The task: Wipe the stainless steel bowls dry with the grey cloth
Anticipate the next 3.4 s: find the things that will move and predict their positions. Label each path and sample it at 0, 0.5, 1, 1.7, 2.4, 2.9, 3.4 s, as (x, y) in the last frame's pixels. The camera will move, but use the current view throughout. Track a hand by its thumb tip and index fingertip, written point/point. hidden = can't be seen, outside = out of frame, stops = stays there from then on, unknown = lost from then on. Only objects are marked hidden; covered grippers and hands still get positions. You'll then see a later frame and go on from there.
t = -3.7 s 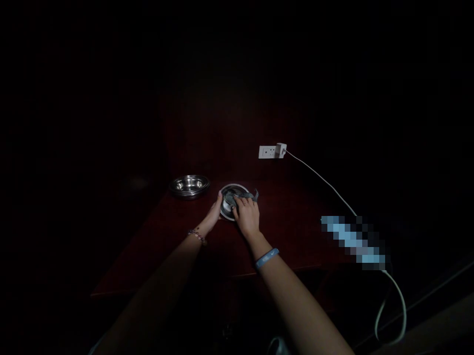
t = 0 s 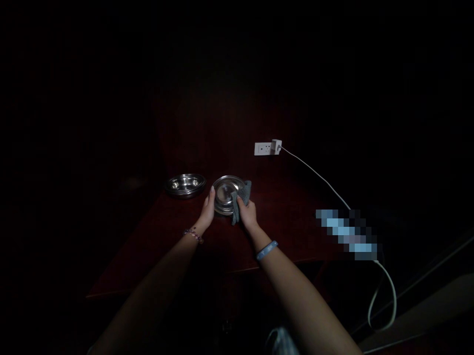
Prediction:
grey cloth: (240, 199) (242, 198) (244, 200) (250, 198) (243, 196) (244, 195) (247, 195)
right hand: (235, 194)/(234, 201) (237, 194)/(237, 200) (239, 197)/(236, 199) (247, 196)/(245, 195) (238, 196)/(236, 194) (238, 193)/(237, 191) (242, 193)/(241, 190)

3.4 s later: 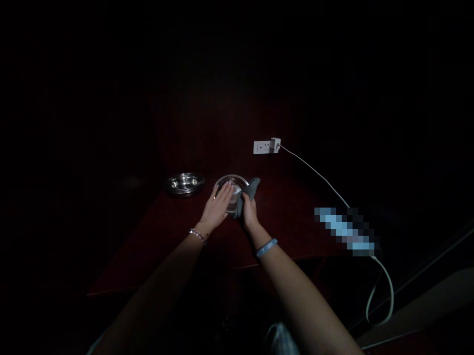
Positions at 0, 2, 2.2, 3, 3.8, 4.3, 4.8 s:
small stainless steel bowl: (232, 194) (237, 196) (236, 193) (224, 197) (226, 200) (233, 192) (225, 204)
grey cloth: (247, 193) hidden hidden (242, 198) (240, 201) (245, 199) (240, 203)
left hand: (224, 208)/(237, 185) (242, 204)/(241, 206) (241, 199)/(239, 202) (212, 186)/(215, 184) (214, 185)/(217, 186) (219, 191)/(221, 191) (215, 190)/(217, 190)

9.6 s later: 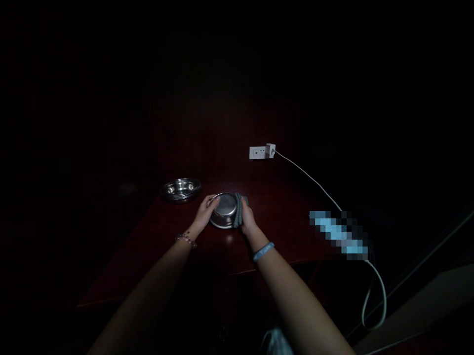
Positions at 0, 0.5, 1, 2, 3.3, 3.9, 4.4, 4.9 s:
small stainless steel bowl: (224, 210) (224, 210) (225, 210) (226, 210) (231, 198) (224, 199) (220, 210) (231, 197)

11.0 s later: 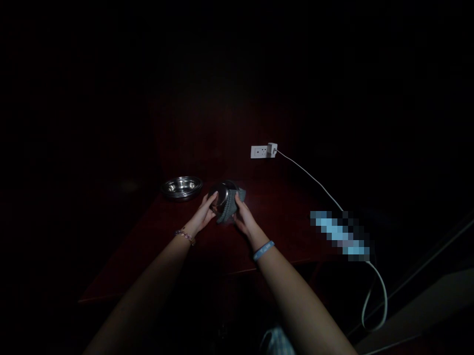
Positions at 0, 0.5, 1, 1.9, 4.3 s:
small stainless steel bowl: (224, 197) (221, 208) (224, 207) (221, 203) (222, 209)

